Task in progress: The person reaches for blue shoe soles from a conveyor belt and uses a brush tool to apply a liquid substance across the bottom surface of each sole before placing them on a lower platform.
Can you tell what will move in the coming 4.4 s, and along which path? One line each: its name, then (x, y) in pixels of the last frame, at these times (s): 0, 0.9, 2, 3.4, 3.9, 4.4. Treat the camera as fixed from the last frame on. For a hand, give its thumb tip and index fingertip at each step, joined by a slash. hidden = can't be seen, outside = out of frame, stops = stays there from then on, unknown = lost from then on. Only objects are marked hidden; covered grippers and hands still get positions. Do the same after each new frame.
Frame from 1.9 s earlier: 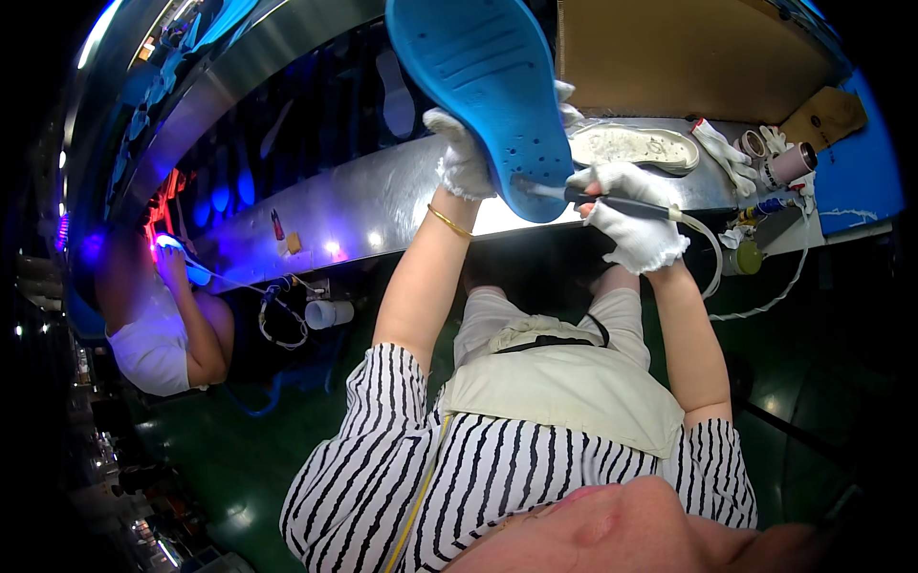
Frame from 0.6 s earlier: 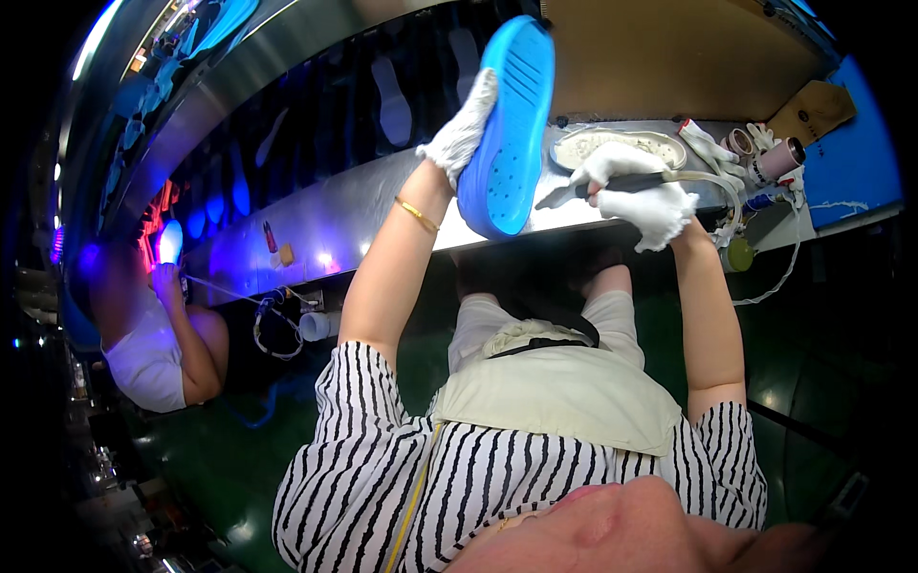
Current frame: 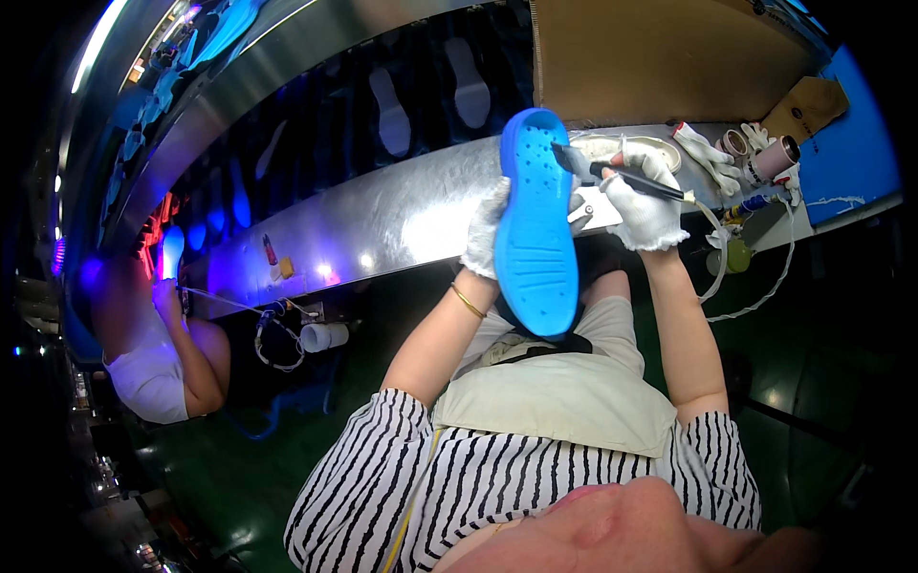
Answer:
blue shoe sole: (538, 222) (519, 183) (511, 120) (503, 109) (561, 136) (562, 184)
black glue brush with hose: (617, 175) (568, 238) (573, 230) (575, 244) (570, 232) (592, 221)
left hand: (501, 178)/(556, 172) (461, 159)/(521, 145) (443, 155)/(523, 118) (424, 113)/(522, 92) (501, 103)/(535, 117) (546, 136)/(566, 160)
right hand: (603, 174)/(610, 165) (557, 240)/(555, 221) (559, 236)/(562, 222) (571, 245)/(572, 233) (562, 251)/(555, 236) (578, 241)/(567, 231)

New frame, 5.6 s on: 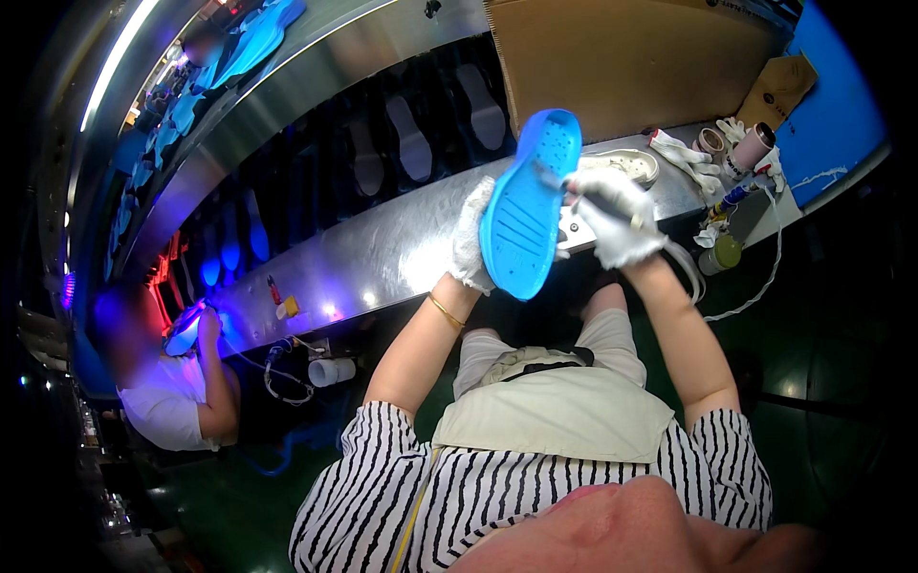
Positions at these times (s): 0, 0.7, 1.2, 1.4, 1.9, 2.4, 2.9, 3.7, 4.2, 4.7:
blue shoe sole: (529, 203) (450, 112) outside stops
blue shoe sole: hidden hidden hidden hidden (254, 43) (254, 43) (254, 43) (258, 39) (276, 48) (237, 143)
black glue brush with hose: (595, 202) (657, 182) (645, 186) (635, 179) (632, 172) (611, 163) (604, 170) (602, 171) (596, 177) (626, 199)
blue shoe sole: hidden hidden hidden hidden (222, 68) (215, 71) (167, 146) (166, 148) (166, 148) hidden
left hand: (476, 180)/(541, 184) (372, 104)/(470, 88) outside (303, 8)/outside (225, 94)/(208, 87) (214, 83)/(201, 63) (203, 120)/(199, 113) (244, 85)/(250, 64) (282, 58)/(293, 37) (103, 180)/(133, 140)
right hand: (577, 203)/(576, 190) (645, 192)/(655, 175) (634, 199)/(642, 181) (623, 192)/(632, 176) (614, 174)/(620, 160) (592, 170)/(597, 153) (590, 182)/(596, 166) (581, 177)/(586, 160) (581, 185)/(585, 170) (609, 203)/(614, 190)

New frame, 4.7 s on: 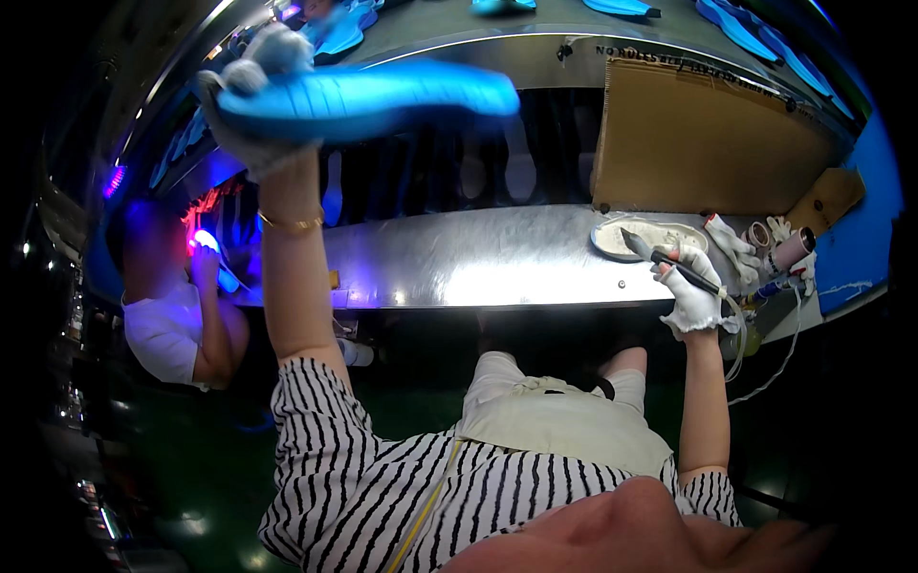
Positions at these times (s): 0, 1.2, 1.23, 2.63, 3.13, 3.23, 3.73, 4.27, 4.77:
blue shoe sole: (366, 103) (595, 306) (594, 305) (584, 274) (547, 219) (540, 213) (561, 187) (599, 216) (580, 227)
black glue brush with hose: (677, 268) (639, 263) (642, 261) (639, 300) (616, 304) (624, 294) (625, 287) (617, 291) (626, 264)
left hand: (211, 80)/(262, 55) (542, 253)/(592, 244) (542, 253)/(592, 244) (544, 250)/(601, 257) (490, 221)/(578, 189) (480, 220)/(575, 180) (497, 201)/(596, 172) (591, 181)/(616, 199) (595, 176)/(600, 199)
right hand: (662, 267)/(669, 257) (618, 265)/(626, 249) (618, 265)/(627, 249) (622, 302)/(623, 296) (602, 303)/(605, 294) (609, 300)/(612, 293) (615, 291)/(619, 282) (606, 299)/(606, 292) (617, 280)/(618, 271)

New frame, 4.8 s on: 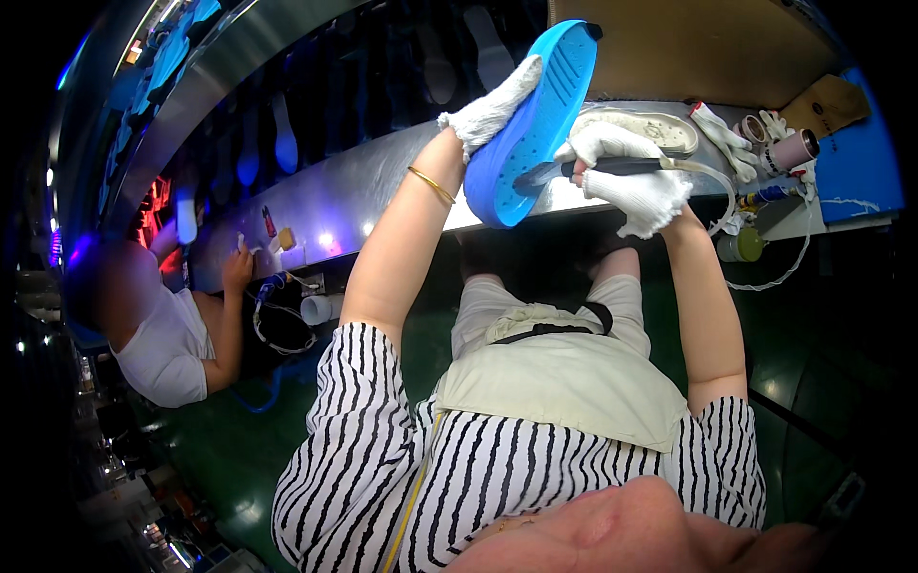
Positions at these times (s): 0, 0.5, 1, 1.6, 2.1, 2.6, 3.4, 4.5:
blue shoe sole: (534, 126) (466, 139) (554, 201) (523, 163) (509, 160) (516, 108) (502, 94) (573, 135)
black glue brush with hose: (595, 168) (630, 160) (598, 172) (575, 210) (590, 204) (591, 211) (588, 217) (576, 208)
left hand: (538, 63)/(557, 90) (434, 100)/(502, 98) (508, 153)/(567, 151) (468, 137)/(527, 127) (441, 133)/(509, 113) (449, 140)/(535, 105) (425, 122)/(514, 76) (522, 89)/(556, 114)
right hand: (585, 188)/(585, 176) (612, 168)/(619, 151) (581, 169)/(589, 154) (565, 217)/(565, 194) (570, 211)/(569, 197) (577, 213)/(578, 199) (575, 222)/(575, 214) (575, 225)/(567, 210)

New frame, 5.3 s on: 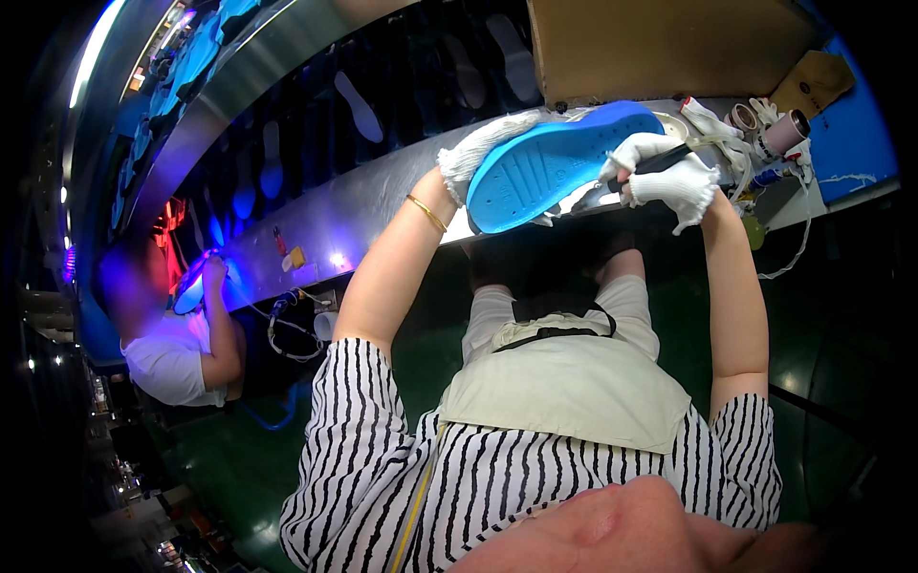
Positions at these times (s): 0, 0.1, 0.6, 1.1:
blue shoe sole: (559, 163) (560, 148) (549, 147) (558, 155)
black glue brush with hose: (634, 172) (618, 172) (619, 148) (630, 106)
left hand: (532, 109)/(561, 141) (515, 107)/(554, 132) (499, 120)/(564, 131) (495, 135)/(569, 139)
right hand: (624, 194)/(619, 179) (614, 185)/(609, 168) (614, 161)/(611, 152) (617, 112)/(616, 101)

